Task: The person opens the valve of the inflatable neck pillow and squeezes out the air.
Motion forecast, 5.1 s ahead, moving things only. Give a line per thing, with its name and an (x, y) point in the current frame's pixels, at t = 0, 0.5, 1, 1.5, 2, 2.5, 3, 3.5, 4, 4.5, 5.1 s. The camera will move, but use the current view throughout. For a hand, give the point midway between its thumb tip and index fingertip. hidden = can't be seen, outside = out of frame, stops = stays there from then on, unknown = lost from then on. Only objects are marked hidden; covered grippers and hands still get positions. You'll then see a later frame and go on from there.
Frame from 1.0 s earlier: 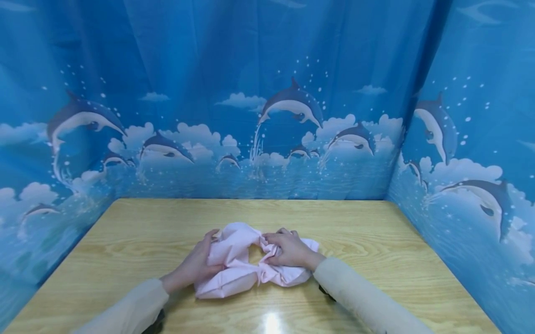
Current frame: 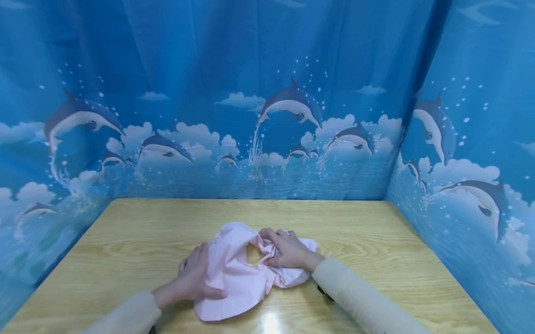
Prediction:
left hand: (215, 267) (217, 265) (221, 262) (222, 260) (230, 261) (235, 267) stops

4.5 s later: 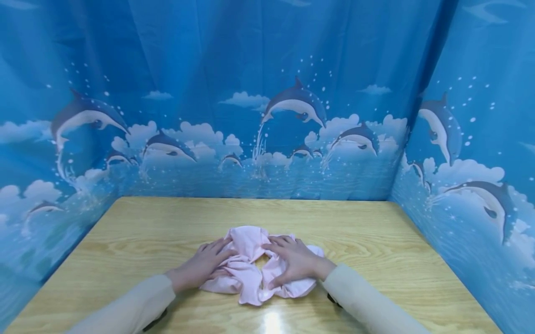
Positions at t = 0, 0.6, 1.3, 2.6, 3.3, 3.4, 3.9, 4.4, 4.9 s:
left hand: (235, 263) (237, 265) (232, 264) (240, 279) (239, 273) (240, 272) (241, 270) stops
right hand: (263, 265) (264, 264) (263, 259) (262, 257) (257, 257) (257, 258) (259, 260) (259, 260) (255, 255)

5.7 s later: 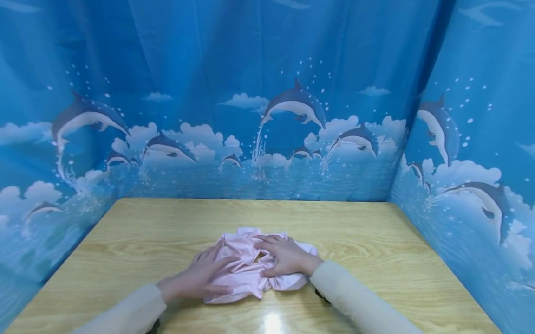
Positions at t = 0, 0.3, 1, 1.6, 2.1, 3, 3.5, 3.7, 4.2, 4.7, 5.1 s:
left hand: (234, 274) (233, 282) (235, 267) (235, 258) (237, 262) (236, 262) (237, 262) (238, 260) (243, 259) stops

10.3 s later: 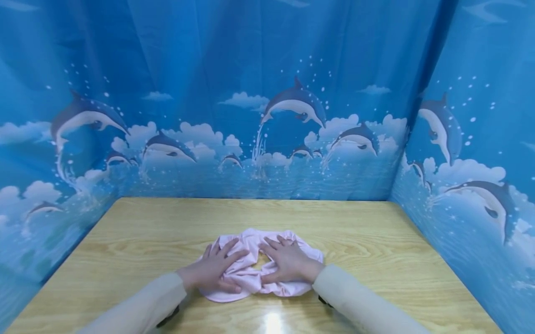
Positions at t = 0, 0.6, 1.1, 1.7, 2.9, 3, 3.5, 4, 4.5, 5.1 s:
pink inflatable neck pillow: (250, 263) (249, 264) (248, 263) hidden (242, 270) (242, 270) (242, 271) (242, 270) (239, 269) (233, 264)

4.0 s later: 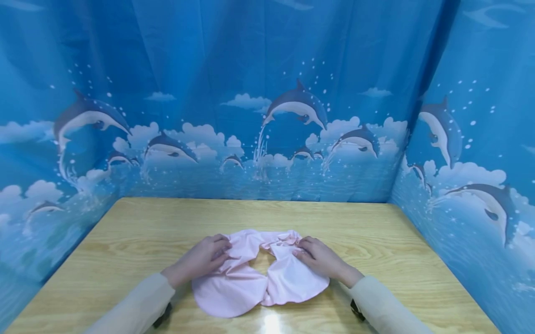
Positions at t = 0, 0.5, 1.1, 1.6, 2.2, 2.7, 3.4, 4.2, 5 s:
pink inflatable neck pillow: (243, 271) (240, 270) (234, 264) (234, 263) (234, 262) (234, 262) (232, 265) stops
left hand: (229, 253) (227, 248) (221, 238) (220, 235) (222, 241) (221, 254) (210, 264) (208, 257) (203, 248)
right hand: (294, 250) (300, 243) (306, 233) (308, 232) (292, 254) (296, 265) (302, 270) (299, 267) (295, 270)

